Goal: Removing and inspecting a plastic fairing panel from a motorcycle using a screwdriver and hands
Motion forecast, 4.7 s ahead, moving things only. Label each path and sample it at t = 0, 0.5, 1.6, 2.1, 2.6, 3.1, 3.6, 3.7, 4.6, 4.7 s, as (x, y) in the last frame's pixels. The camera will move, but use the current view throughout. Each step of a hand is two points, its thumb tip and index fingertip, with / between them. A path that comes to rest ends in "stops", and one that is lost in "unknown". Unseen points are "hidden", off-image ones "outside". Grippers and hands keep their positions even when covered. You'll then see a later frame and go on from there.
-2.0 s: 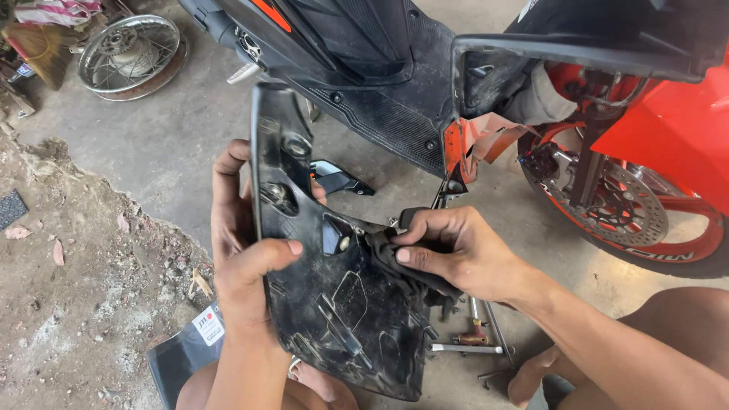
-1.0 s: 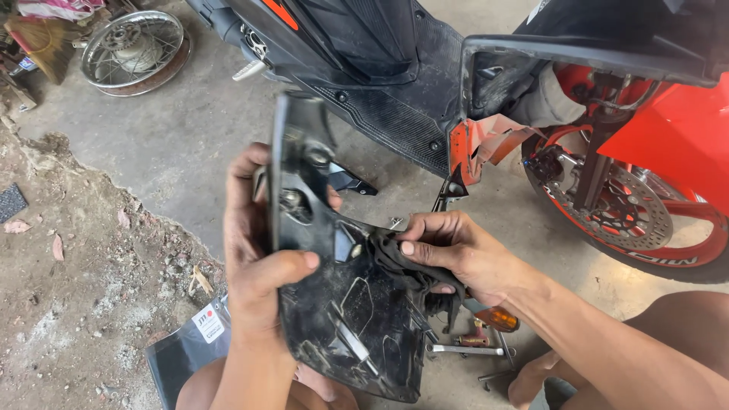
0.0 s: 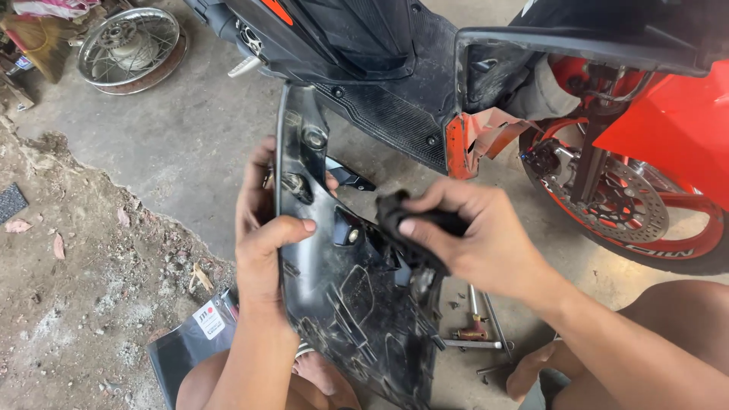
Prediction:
black plastic fairing panel: (339, 268) (395, 279) (288, 283) (291, 281) (319, 283) (257, 284) (298, 203) (295, 197) (334, 184) (328, 215)
dark cloth rag: (412, 228) (405, 166) (172, 192) (180, 195) (326, 181) (326, 240) (384, 162) (384, 153) (390, 162) (378, 152)
orange-handled screwdriver: hidden hidden (415, 163) (373, 207) (383, 210) (390, 247) hidden hidden hidden hidden
left hand: (305, 231)/(279, 140) (394, 229)/(386, 162) (145, 226)/(170, 166) (166, 234)/(186, 181) (283, 220)/(275, 150) (164, 184)/(153, 127) (246, 124)/(217, 124) (238, 122)/(204, 123) (399, 181)/(302, 122) (406, 181)/(348, 134)
right hand: (410, 229)/(407, 218) (402, 174)/(419, 141) (383, 143)/(353, 110) (380, 234)/(383, 217) (347, 231)/(354, 223) (371, 289)/(380, 255) (395, 240)/(405, 237) (425, 191)/(416, 210) (375, 227)/(397, 195) (378, 230)/(404, 200)

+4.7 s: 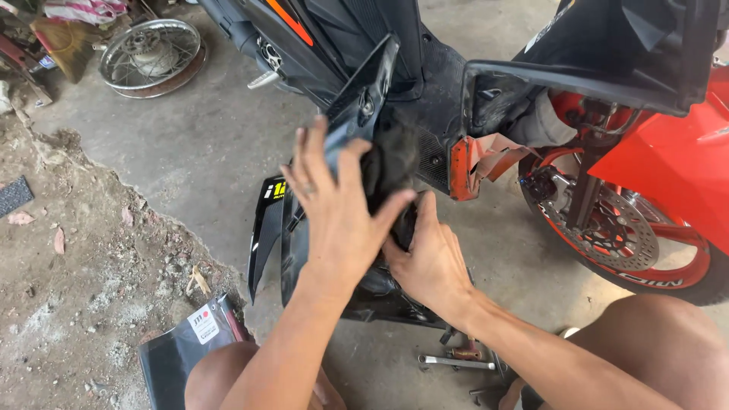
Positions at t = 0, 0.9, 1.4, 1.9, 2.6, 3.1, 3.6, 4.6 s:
black plastic fairing panel: (342, 222) (339, 225) (329, 268) (348, 276) (347, 273) (355, 259) (340, 248) (353, 265)
dark cloth rag: (393, 165) (356, 248) (373, 219) (365, 209) (373, 202) (408, 166) (400, 200) (377, 208)
orange-handled screwdriver: hidden (399, 195) (397, 182) (394, 190) (423, 182) hidden hidden hidden
left hand: (419, 193)/(366, 146) (356, 161)/(330, 125) (351, 178)/(314, 165) (351, 188)/(316, 193) (374, 168)/(326, 169) (404, 147)/(331, 122) (323, 124)/(292, 126) (352, 129)/(320, 136)
right hand: (389, 240)/(415, 212) (396, 200)/(389, 205) (390, 189)/(390, 183) (389, 199)/(399, 188) (377, 201)/(376, 214) (392, 200)/(381, 204) (409, 196)/(402, 187) (391, 221)/(389, 211)

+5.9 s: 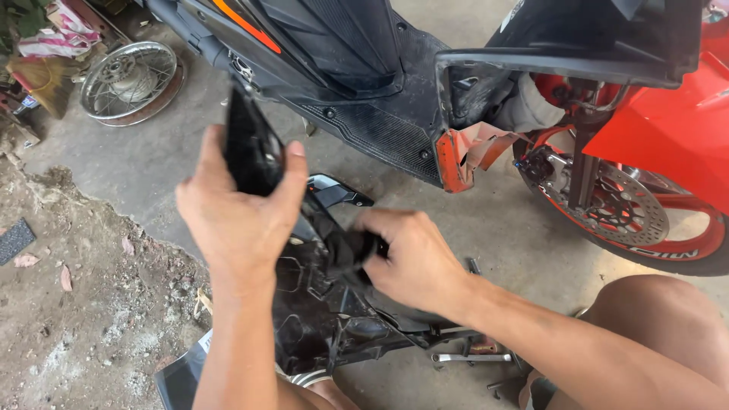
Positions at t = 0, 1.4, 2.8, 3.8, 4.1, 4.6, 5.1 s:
black plastic fairing panel: (313, 279) (296, 275) (314, 275) (317, 283) (325, 282) (304, 275) (309, 271)
dark cloth rag: (351, 251) (347, 260) (340, 211) (341, 215) (394, 252) (362, 265) (358, 254)
left hand: (290, 145)/(261, 143) (259, 130)/(232, 121) (297, 136)/(248, 125) (317, 151)/(272, 140) (328, 149)/(290, 144) (284, 136)/(247, 126) (294, 138)/(249, 124)
right hand: (372, 258)/(359, 244) (356, 264)/(357, 261) (356, 231)/(341, 198) (353, 228)/(334, 209) (359, 217)/(350, 217) (388, 278)/(379, 271) (374, 265)/(376, 260)

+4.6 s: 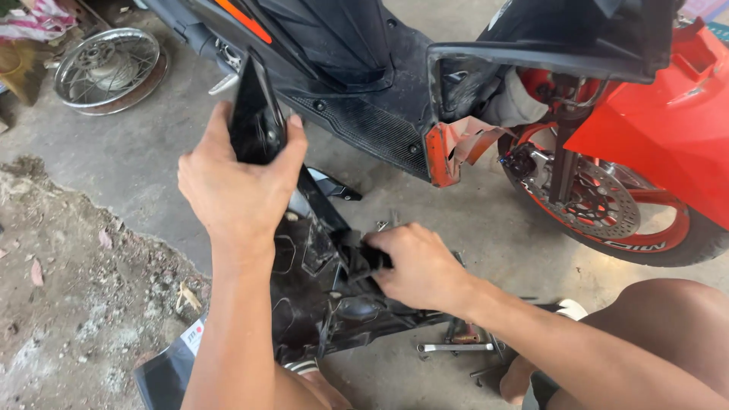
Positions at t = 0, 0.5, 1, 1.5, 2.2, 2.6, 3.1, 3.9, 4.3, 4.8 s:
black plastic fairing panel: (308, 264) (312, 260) (318, 254) (313, 247) (287, 234) (303, 248) (311, 256) (301, 256) (308, 258) (289, 258)
dark cloth rag: (362, 256) (358, 245) (363, 223) (389, 228) (385, 231) (403, 224) (386, 227) (398, 241) (391, 240) (505, 153)
left hand: (290, 122)/(251, 111) (300, 124)/(254, 108) (289, 116)/(253, 101) (386, 191)/(354, 203) (360, 190)/(334, 210) (384, 190)/(362, 218) (369, 193)/(351, 221) (352, 184)/(333, 223) (368, 198)/(346, 228) (340, 190)/(320, 227)
right hand: (388, 269)/(379, 262) (374, 256)/(376, 251) (385, 231)/(388, 234) (414, 231)/(396, 210) (410, 231)/(408, 226) (412, 232)/(413, 227) (401, 241)/(388, 224) (407, 250)/(403, 238) (406, 250)/(394, 232) (520, 126)/(504, 116)

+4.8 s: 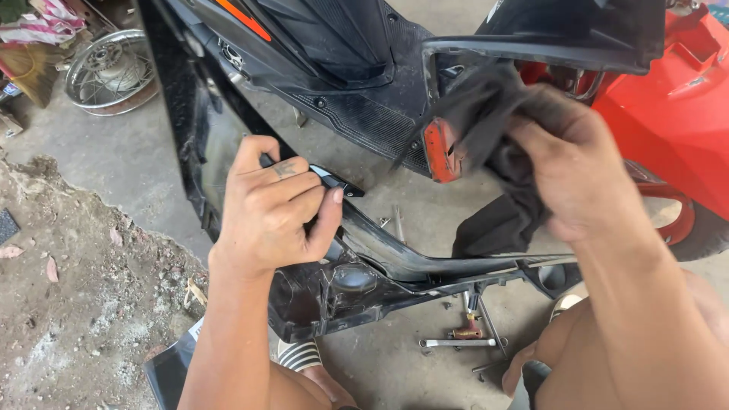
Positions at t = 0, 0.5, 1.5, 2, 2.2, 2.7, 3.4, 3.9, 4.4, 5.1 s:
black plastic fairing panel: (285, 245) (289, 251) (277, 262) (283, 267) (285, 269) (283, 271) (286, 262) (290, 260) (320, 265) (333, 266)
dark cloth rag: (496, 142) (379, 238) (365, 254) (361, 256) (381, 282) (385, 282) (368, 264) (370, 256) (418, 282) (417, 292)
left hand: (333, 179)/(314, 215) (352, 173)/(334, 209) (343, 183)/(327, 219) (342, 195)/(329, 222) (348, 210)/(329, 230) (351, 204)/(328, 231) (360, 200)/(339, 228) (362, 199)/(337, 229) (396, 239)/(377, 245) (406, 241)/(387, 248)
right hand: (509, 115)/(493, 106) (402, 243)/(387, 208) (382, 255)/(383, 245) (373, 253)/(375, 245) (402, 295)/(389, 269) (407, 288)/(399, 271) (393, 272)/(389, 251) (393, 267)/(387, 255) (398, 260)/(375, 252) (401, 261)/(378, 250)

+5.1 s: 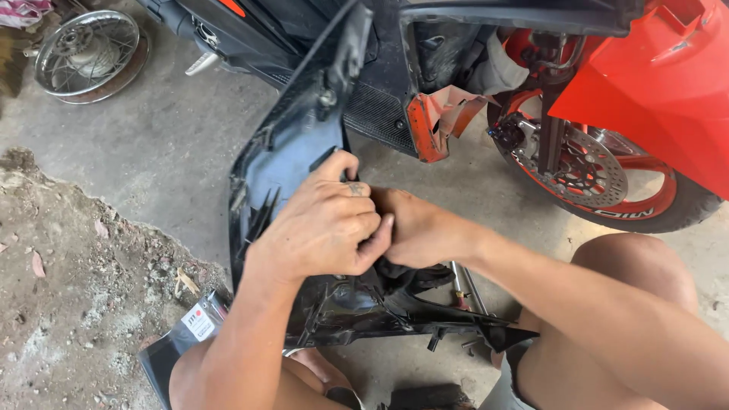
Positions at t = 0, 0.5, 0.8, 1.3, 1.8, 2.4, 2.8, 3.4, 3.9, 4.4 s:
black plastic fairing panel: (313, 251) (308, 254) (285, 252) (237, 232) (270, 245) (256, 242) (304, 249) (284, 247) (270, 240) (268, 228)
dark cloth rag: (404, 273) (412, 278) (378, 251) (371, 243) (351, 250) (375, 248) (360, 103) (371, 166) (399, 224) (373, 217)
left hand: (388, 222)/(370, 230) (389, 228)/(371, 233) (360, 207)/(338, 230) (328, 178)/(306, 207) (343, 185)/(316, 219) (319, 175)/(295, 210) (413, 219)/(388, 185) (363, 174)/(321, 186) (366, 188)/(319, 200) (376, 216)/(329, 211)
right hand: (387, 242)/(363, 233) (394, 248)/(358, 231) (373, 247)/(350, 212) (381, 249)/(365, 222) (372, 247)/(351, 213) (403, 244)/(386, 238) (368, 73)/(355, 54) (410, 145)/(450, 117) (391, 234)/(393, 217) (376, 235)/(367, 179)

